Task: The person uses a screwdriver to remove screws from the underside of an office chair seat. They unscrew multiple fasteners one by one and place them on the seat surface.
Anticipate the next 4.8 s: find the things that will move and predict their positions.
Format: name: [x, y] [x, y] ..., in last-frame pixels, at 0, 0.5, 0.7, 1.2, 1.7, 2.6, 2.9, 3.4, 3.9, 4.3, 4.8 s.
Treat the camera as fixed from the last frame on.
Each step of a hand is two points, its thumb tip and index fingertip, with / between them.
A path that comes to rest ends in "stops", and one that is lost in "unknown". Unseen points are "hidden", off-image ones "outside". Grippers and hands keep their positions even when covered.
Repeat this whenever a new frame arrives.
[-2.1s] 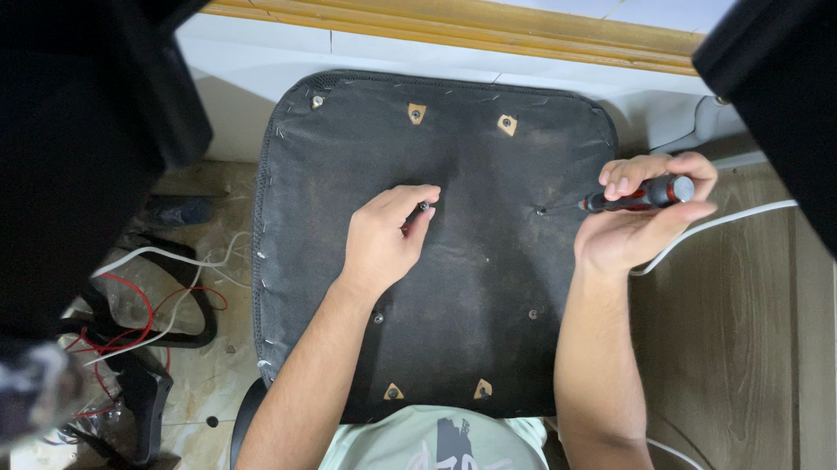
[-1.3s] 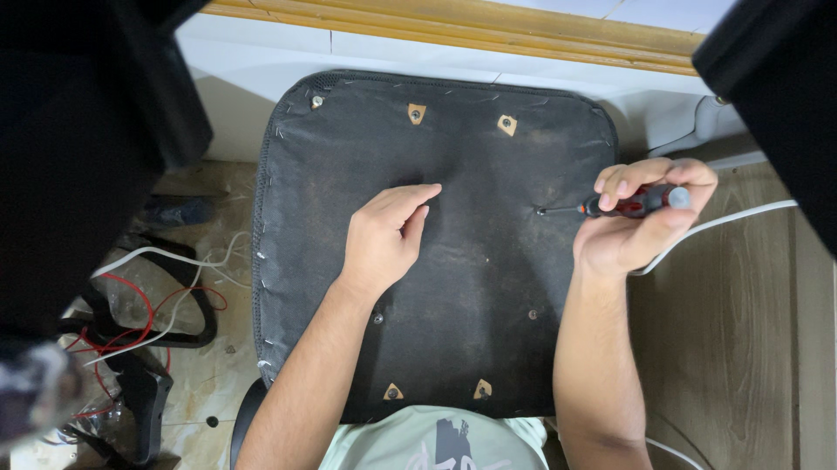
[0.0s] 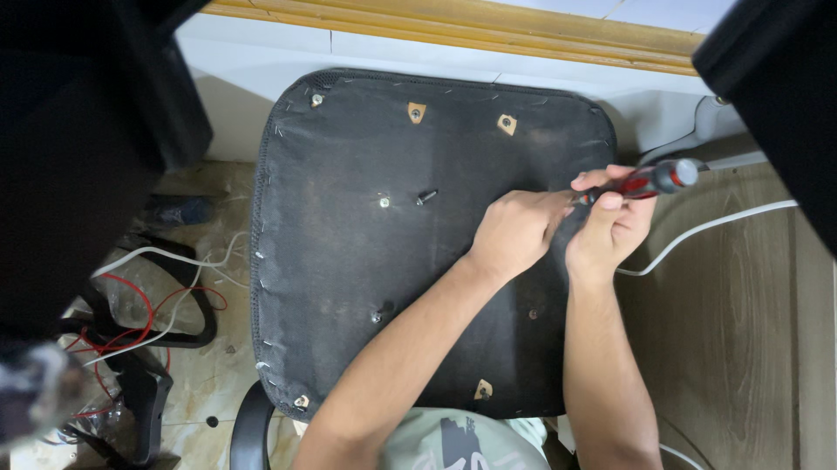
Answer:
red and black screwdriver: [630, 187] [618, 206] [615, 206] [625, 205] [632, 205] [625, 210] [627, 212] [626, 209] [621, 204] [623, 202] [629, 200]
left hand: [568, 208]/[572, 201] [564, 211]/[557, 215] [560, 209]/[552, 206] [546, 214]/[552, 210] [538, 214]/[550, 200] [557, 215]/[551, 210] [561, 216]/[560, 205] [560, 216]/[566, 204] [558, 213]/[551, 205] [559, 213]/[563, 200] [558, 212]/[552, 203]
right hand: [609, 197]/[614, 171] [566, 198]/[559, 190] [562, 204]/[563, 196] [565, 206]/[569, 199] [570, 206]/[573, 194] [565, 207]/[570, 204] stops

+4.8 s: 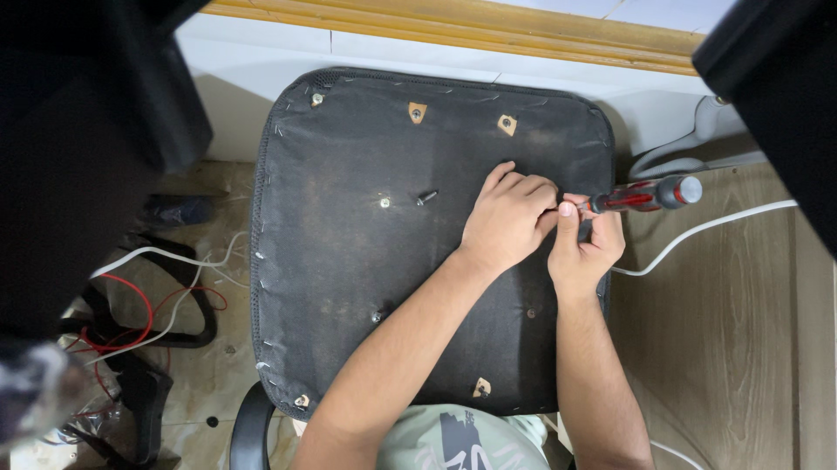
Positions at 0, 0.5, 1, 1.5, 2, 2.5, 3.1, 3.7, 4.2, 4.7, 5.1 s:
left hand: [557, 211]/[551, 202] [558, 213]/[553, 202] [557, 212]/[554, 206] [552, 211]/[551, 203] [540, 217]/[545, 206] [544, 222]/[545, 204] [559, 215]/[547, 211] stops

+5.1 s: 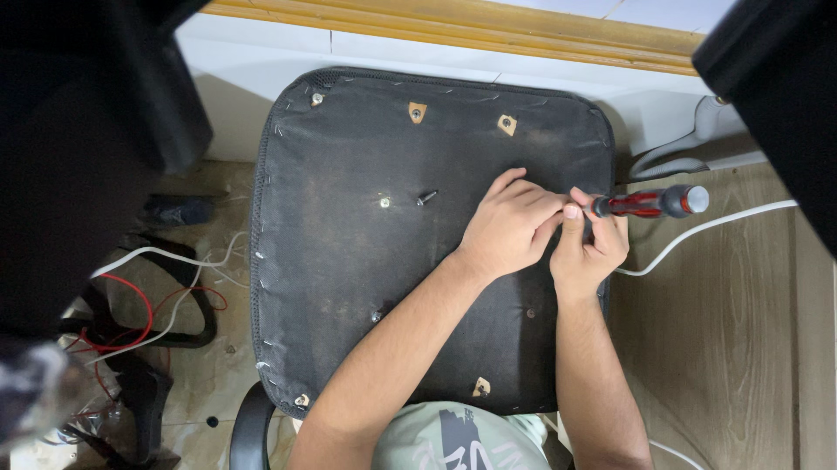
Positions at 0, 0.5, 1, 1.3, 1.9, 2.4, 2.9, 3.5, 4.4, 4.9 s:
red and black screwdriver: [632, 205] [635, 201] [629, 205] [625, 193] [631, 190] [633, 188] [633, 195] [637, 202] [628, 187] [635, 184]

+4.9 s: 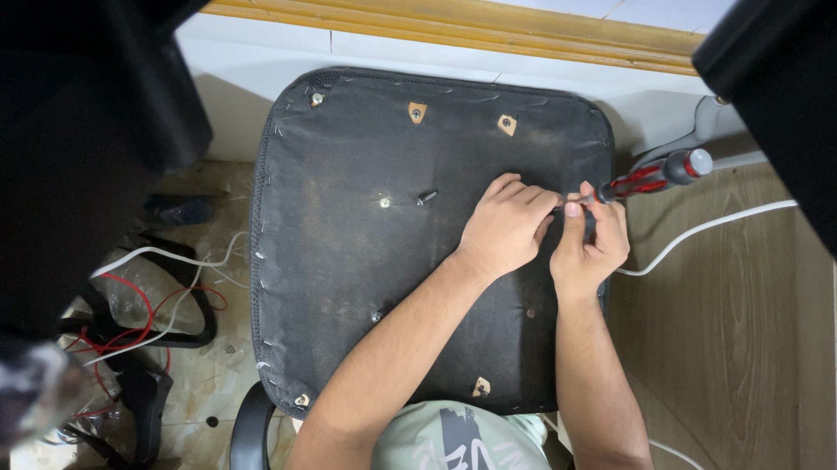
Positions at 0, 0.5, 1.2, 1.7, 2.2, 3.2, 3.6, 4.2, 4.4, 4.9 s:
left hand: [543, 218]/[553, 206] [552, 215]/[559, 203] [559, 211]/[556, 207] [558, 211]/[557, 206] stops

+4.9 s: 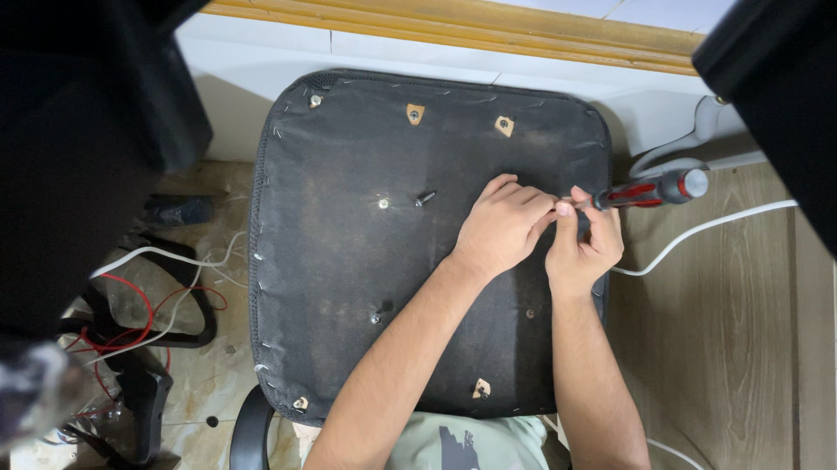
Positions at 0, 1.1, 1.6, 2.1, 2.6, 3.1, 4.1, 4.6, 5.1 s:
red and black screwdriver: [630, 196] [633, 219] [625, 203] [615, 198] [617, 187] [635, 191] [635, 194] [642, 200] [650, 202]
right hand: [566, 202]/[573, 193] [564, 205]/[571, 188] [564, 207]/[578, 210] [564, 206]/[564, 204] [565, 206]/[565, 200] [567, 204]/[575, 202] [566, 203]/[578, 185] [568, 200]/[569, 199] [573, 204]/[585, 182]

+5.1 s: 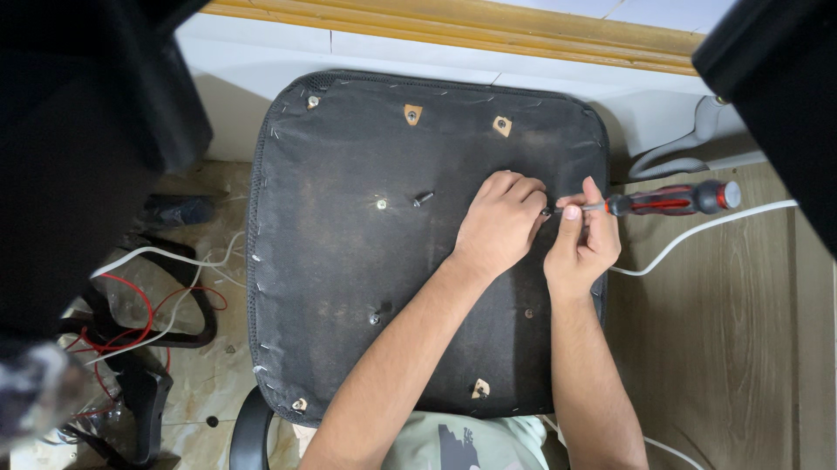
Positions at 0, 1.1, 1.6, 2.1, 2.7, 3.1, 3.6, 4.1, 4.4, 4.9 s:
red and black screwdriver: [649, 202] [644, 212] [664, 241] [654, 214] [656, 207] [656, 206] [653, 208] [660, 209] [662, 208] [655, 201]
right hand: [571, 205]/[584, 182] [566, 207]/[568, 210] [583, 217]/[602, 200] [574, 211]/[586, 198] [573, 210]/[588, 198] [573, 207]/[582, 202] [573, 208]/[588, 194] [577, 209]/[592, 196] [578, 208]/[591, 198] [574, 205]/[579, 205]

